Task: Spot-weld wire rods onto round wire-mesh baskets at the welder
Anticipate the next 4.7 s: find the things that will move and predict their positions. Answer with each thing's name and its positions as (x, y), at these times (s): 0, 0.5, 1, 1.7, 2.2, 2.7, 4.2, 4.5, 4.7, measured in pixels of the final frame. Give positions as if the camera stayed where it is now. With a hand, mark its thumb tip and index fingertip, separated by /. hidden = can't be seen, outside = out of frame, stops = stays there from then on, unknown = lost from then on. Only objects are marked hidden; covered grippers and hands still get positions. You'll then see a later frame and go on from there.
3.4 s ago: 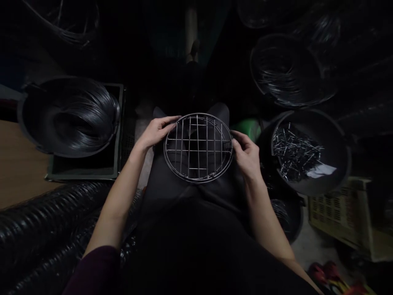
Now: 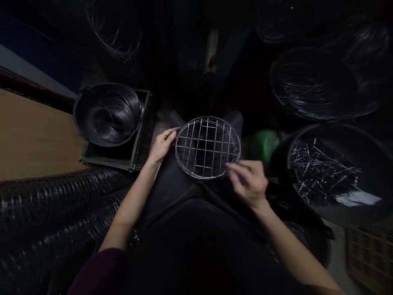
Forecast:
round wire-mesh basket: (208, 147) (206, 147) (206, 145) (213, 143) (202, 143) (204, 145) (210, 132) (212, 127) (212, 131)
short wire rods: hidden hidden hidden hidden hidden hidden hidden (306, 157) (336, 154)
left hand: (178, 131)/(180, 128) (193, 124)/(194, 116) (193, 125)/(196, 120) (193, 127)/(195, 122) (193, 124)/(194, 119) (195, 123)/(194, 112) (205, 145)/(221, 111) (200, 137)/(209, 101) (201, 145)/(204, 109)
right hand: (228, 169)/(224, 164) (238, 149)/(238, 142) unknown

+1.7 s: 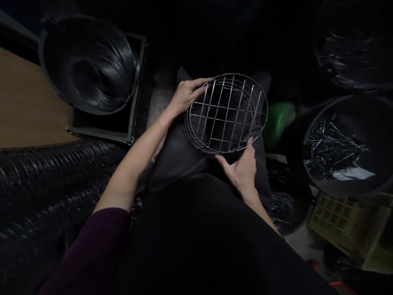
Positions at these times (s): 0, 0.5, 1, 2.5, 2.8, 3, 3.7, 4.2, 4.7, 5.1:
round wire-mesh basket: (227, 112) (214, 111) (217, 114) (228, 97) (234, 89) (230, 95) (226, 94) (242, 43) (245, 30) (246, 25)
short wire rods: hidden hidden hidden hidden (322, 132) (365, 127) (233, 89) (250, 22) outside outside
left hand: (207, 87)/(210, 82) (211, 82)/(210, 76) (213, 81)/(210, 66) (221, 112)/(256, 60) (217, 101)/(245, 38) (218, 112)/(230, 57) (213, 106)/(226, 67) (227, 61)/outside (230, 41)/outside (231, 36)/outside
right hand: (217, 154)/(248, 137) (217, 149)/(247, 132) (251, 130)/(268, 109) (302, 129)/(310, 133) (321, 126)/(323, 134) (369, 119)/(354, 126) (231, 98)/(229, 90) (252, 50)/(239, 42) (257, 33)/(246, 23) (259, 20)/(248, 10)

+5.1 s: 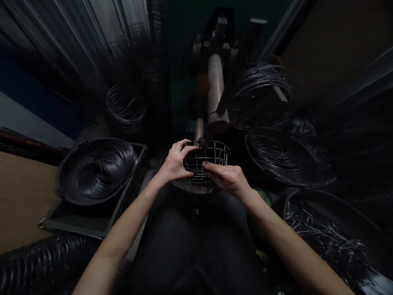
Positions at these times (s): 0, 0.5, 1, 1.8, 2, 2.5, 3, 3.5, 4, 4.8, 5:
round wire-mesh basket: (204, 162) (202, 159) (199, 150) (190, 145) (190, 146) (200, 177) (204, 170) (202, 164) (199, 158) (195, 141) (195, 141)
short wire rods: (204, 159) (203, 151) (210, 146) (231, 211) (240, 216) (203, 184) (205, 170) (203, 162) (211, 157) hidden hidden
left hand: (195, 172)/(197, 148) (195, 164)/(191, 134) (196, 154)/(189, 123) (177, 160)/(161, 136) (175, 162)/(157, 137) (193, 190)/(196, 168) (197, 181)/(198, 159) (195, 172)/(196, 150) (195, 164)/(193, 143) unknown
right hand: (207, 171)/(200, 166) (204, 162)/(199, 155) (211, 148)/(215, 150) (238, 215)/(229, 214) (239, 219)/(231, 213) (203, 187)/(202, 186) (209, 181)/(203, 173) (208, 171)/(201, 165) (214, 162)/(212, 160) (297, 200)/(291, 197) (332, 221)/(330, 218)

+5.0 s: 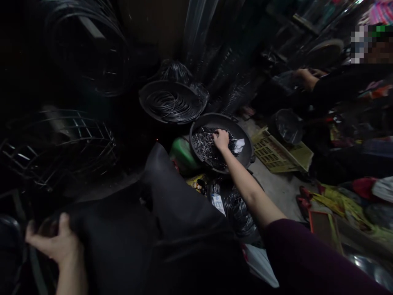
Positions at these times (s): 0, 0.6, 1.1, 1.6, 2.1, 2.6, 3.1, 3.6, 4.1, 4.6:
round wire-mesh basket: (60, 147) (60, 147) (72, 156) (62, 188) (87, 178) (86, 173) (85, 171) (77, 163) (79, 153) (75, 174)
short wire rods: hidden (200, 132) (192, 137) (86, 196) (78, 175) (76, 172) (70, 163) (77, 150) (124, 173) (61, 195)
left hand: (79, 219)/(33, 219) (69, 197)/(7, 189) (63, 197)/outside (49, 214)/(4, 188) (69, 207)/(43, 179) (70, 200)/(44, 173) (68, 195)/(42, 168) (57, 180)/(28, 152) (51, 190)/outside (65, 193)/(18, 172)
right hand: (213, 135)/(213, 133) (199, 128)/(201, 129) (185, 135)/(187, 136) (83, 202)/(91, 191) (95, 188)/(79, 177) (98, 177)/(81, 178) (86, 172)/(80, 168) (75, 152)/(80, 150) (117, 165)/(128, 175) (54, 204)/(67, 192)

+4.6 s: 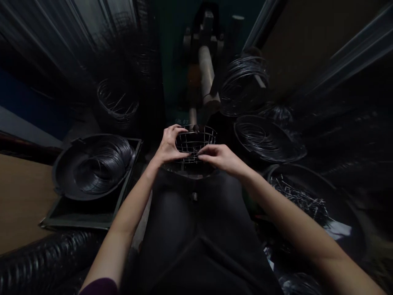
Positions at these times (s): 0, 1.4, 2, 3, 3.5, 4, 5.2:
round wire-mesh basket: (196, 147) (197, 148) (195, 135) (194, 134) (194, 134) hidden (202, 150)
short wire rods: (198, 153) (202, 140) (206, 131) hidden hidden hidden hidden
short wire rods: hidden hidden hidden hidden hidden (296, 184) (203, 148)
left hand: (189, 153)/(186, 132) (194, 149)/(191, 131) (192, 136)/(188, 114) (170, 131)/(155, 109) (173, 156)/(167, 142) unknown
right hand: (198, 155)/(196, 153) (205, 148)/(201, 142) (206, 132)/(206, 131) (268, 150)/(266, 157) (280, 187)/(281, 187) (296, 179)/(296, 180) (207, 158)/(202, 149)

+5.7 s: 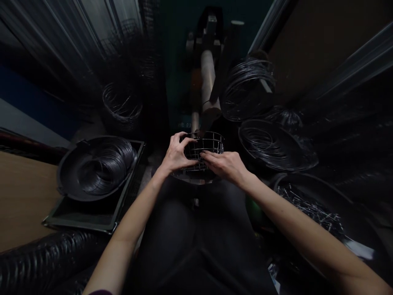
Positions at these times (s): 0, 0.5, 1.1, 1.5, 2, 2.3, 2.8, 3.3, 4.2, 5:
round wire-mesh basket: (201, 153) (199, 153) (198, 155) (198, 147) (198, 142) (197, 143) (197, 159) (199, 157) stops
short wire rods: (202, 150) (202, 146) (209, 151) (209, 143) (213, 135) (233, 171) (211, 167) (202, 153) (203, 153) (209, 149)
left hand: (196, 160)/(195, 142) (196, 159)/(194, 140) (196, 158)/(192, 139) (195, 150)/(188, 130) (195, 140)/(187, 116) (184, 154)/(172, 129) (189, 166)/(185, 140) (194, 164)/(193, 147) (198, 165)/(197, 146) (197, 158)/(193, 139)
right hand: (205, 160)/(199, 154) (206, 157)/(202, 150) (209, 155)/(208, 154) (209, 146)/(209, 145) (214, 135)/(214, 136) (241, 156)/(228, 170) (210, 170)/(207, 168) (202, 166)/(201, 153) (210, 163)/(201, 158) (211, 154)/(206, 150)

